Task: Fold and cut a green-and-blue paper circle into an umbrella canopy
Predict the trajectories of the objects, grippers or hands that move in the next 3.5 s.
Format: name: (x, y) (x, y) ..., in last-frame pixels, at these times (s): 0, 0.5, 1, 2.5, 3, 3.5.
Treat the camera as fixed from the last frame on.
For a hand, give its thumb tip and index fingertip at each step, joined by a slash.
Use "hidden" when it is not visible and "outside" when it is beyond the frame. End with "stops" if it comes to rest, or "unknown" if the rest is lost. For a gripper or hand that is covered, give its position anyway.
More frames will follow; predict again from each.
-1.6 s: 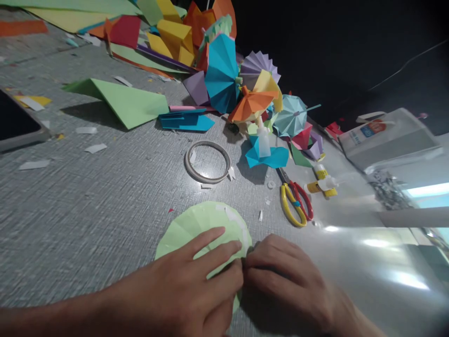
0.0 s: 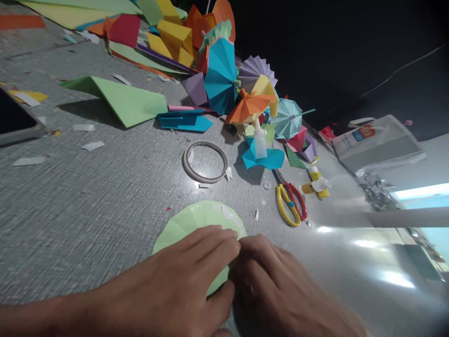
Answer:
left hand: (240, 312)/(232, 287) (238, 319)/(247, 285) (240, 328)/(235, 292) (231, 287)/(233, 285) unknown
right hand: (245, 276)/(231, 276) (248, 274)/(236, 270) (261, 262)/(266, 262) (254, 324)/(244, 311) (255, 314)/(242, 308) (257, 314)/(241, 311)

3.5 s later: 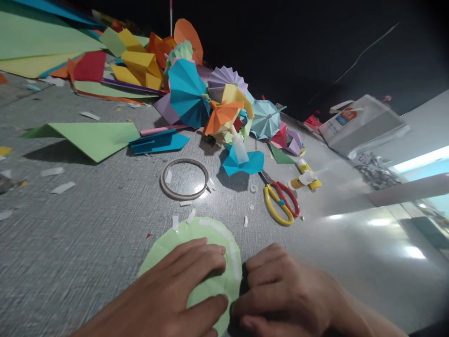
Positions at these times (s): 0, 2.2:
light green creased paper circle: (190, 278) (189, 288)
left hand: (225, 321)/(229, 309) (148, 287)/(197, 259)
right hand: (245, 330)/(235, 329) (245, 282)/(234, 281)

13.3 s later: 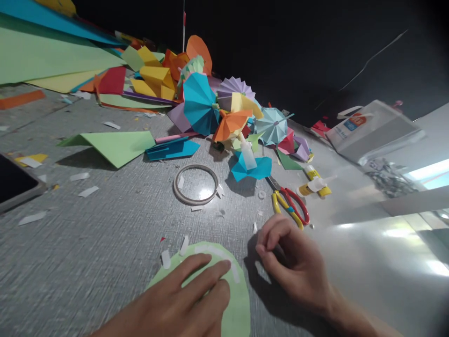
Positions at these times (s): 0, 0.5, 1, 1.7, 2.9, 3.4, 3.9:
right hand: (261, 250)/(271, 254) (245, 274)/(234, 279) (245, 276)/(233, 278) (244, 281)/(235, 284) (251, 291)/(235, 298) (250, 295)/(235, 301) (250, 293)/(235, 304)

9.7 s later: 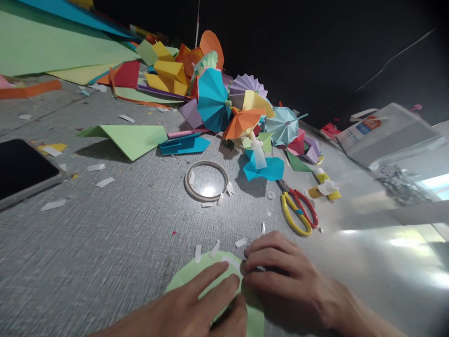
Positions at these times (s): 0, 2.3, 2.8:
right hand: (256, 285)/(246, 286) (256, 300)/(247, 303) (242, 313)/(256, 308)

